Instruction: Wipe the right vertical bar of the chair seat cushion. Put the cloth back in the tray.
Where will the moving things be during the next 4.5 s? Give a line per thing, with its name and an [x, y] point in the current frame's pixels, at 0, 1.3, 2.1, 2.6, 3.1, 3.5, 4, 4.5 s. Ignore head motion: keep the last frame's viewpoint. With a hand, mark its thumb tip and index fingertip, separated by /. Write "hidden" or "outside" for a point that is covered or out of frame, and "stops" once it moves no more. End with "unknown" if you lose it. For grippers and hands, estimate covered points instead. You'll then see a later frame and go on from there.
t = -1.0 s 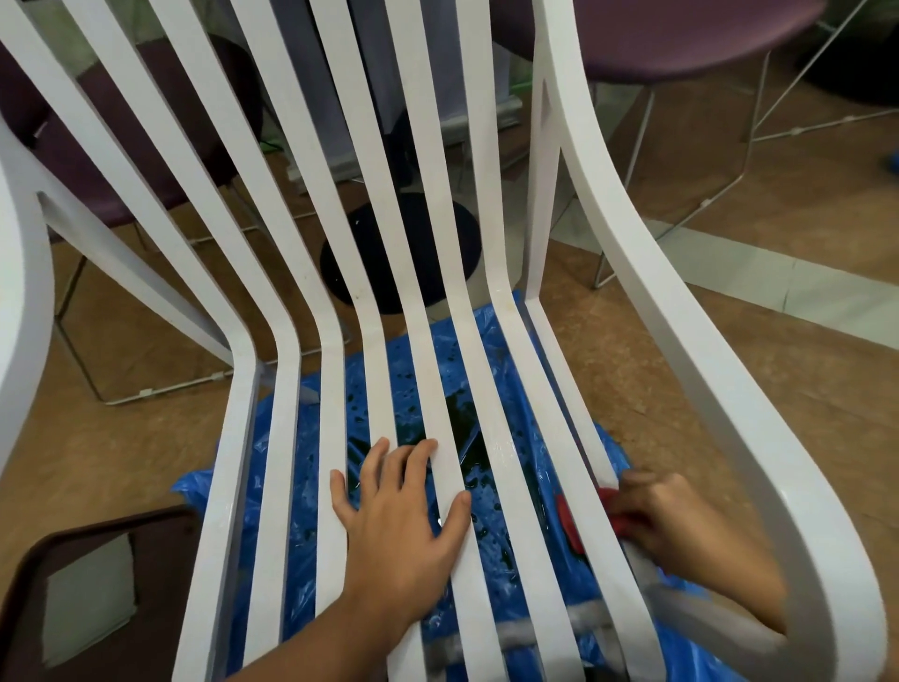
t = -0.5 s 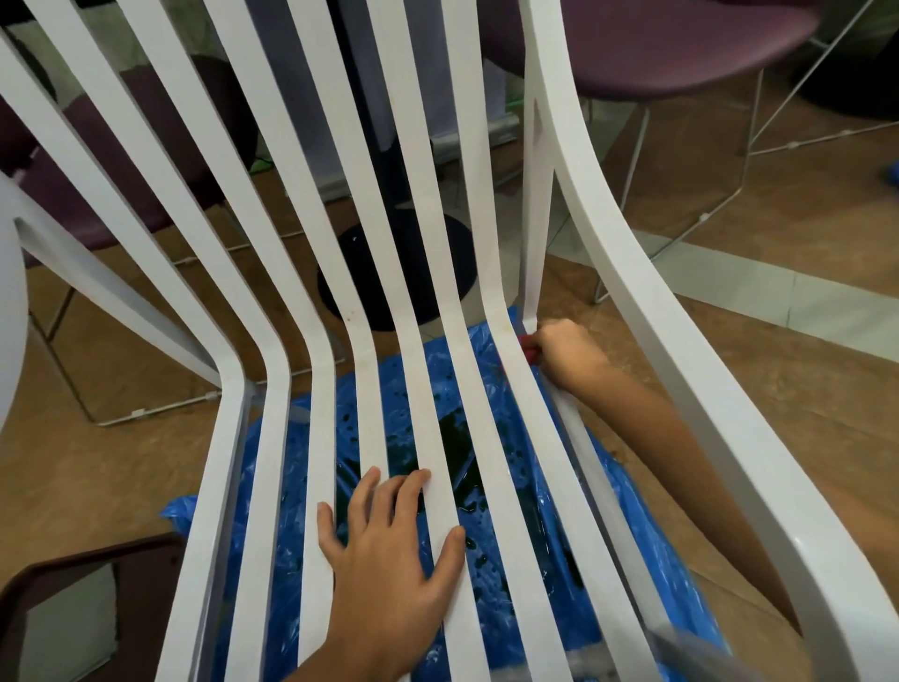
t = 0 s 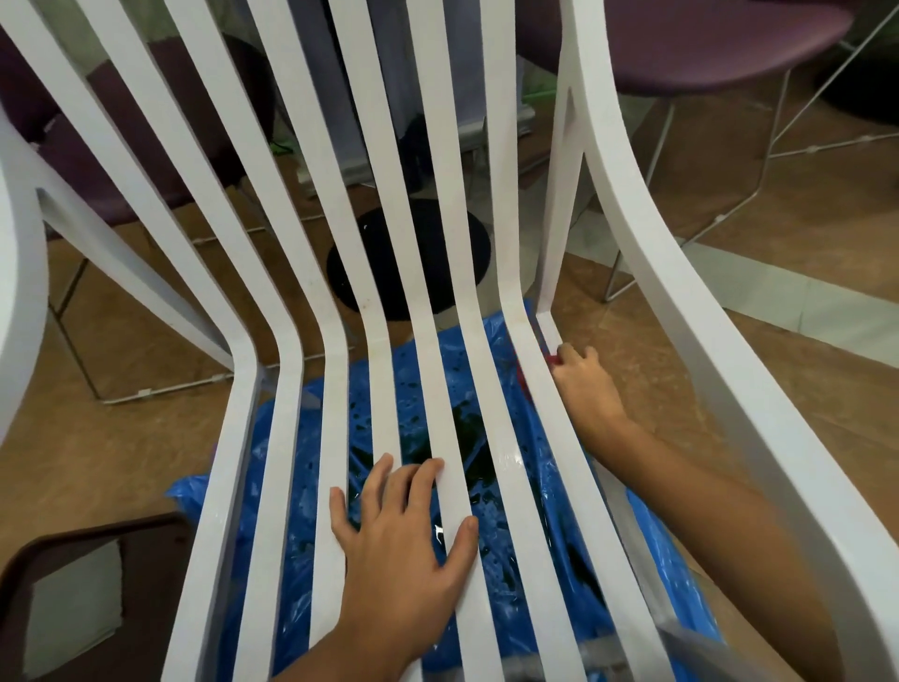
red cloth: [541, 371] [534, 322] [530, 326] [553, 371] [593, 476] [666, 562] outside outside
left hand: [468, 513]/[443, 453] [471, 513]/[446, 460] [468, 515]/[445, 456] [470, 509]/[445, 452] [470, 505]/[441, 452] [448, 548]/[442, 510] outside outside
right hand: [552, 390]/[544, 370] [550, 337]/[542, 324] [550, 326]/[544, 310] [560, 375]/[553, 374] [603, 474]/[587, 466] [676, 579]/[665, 555] [891, 257]/outside [35, 678]/[79, 666]

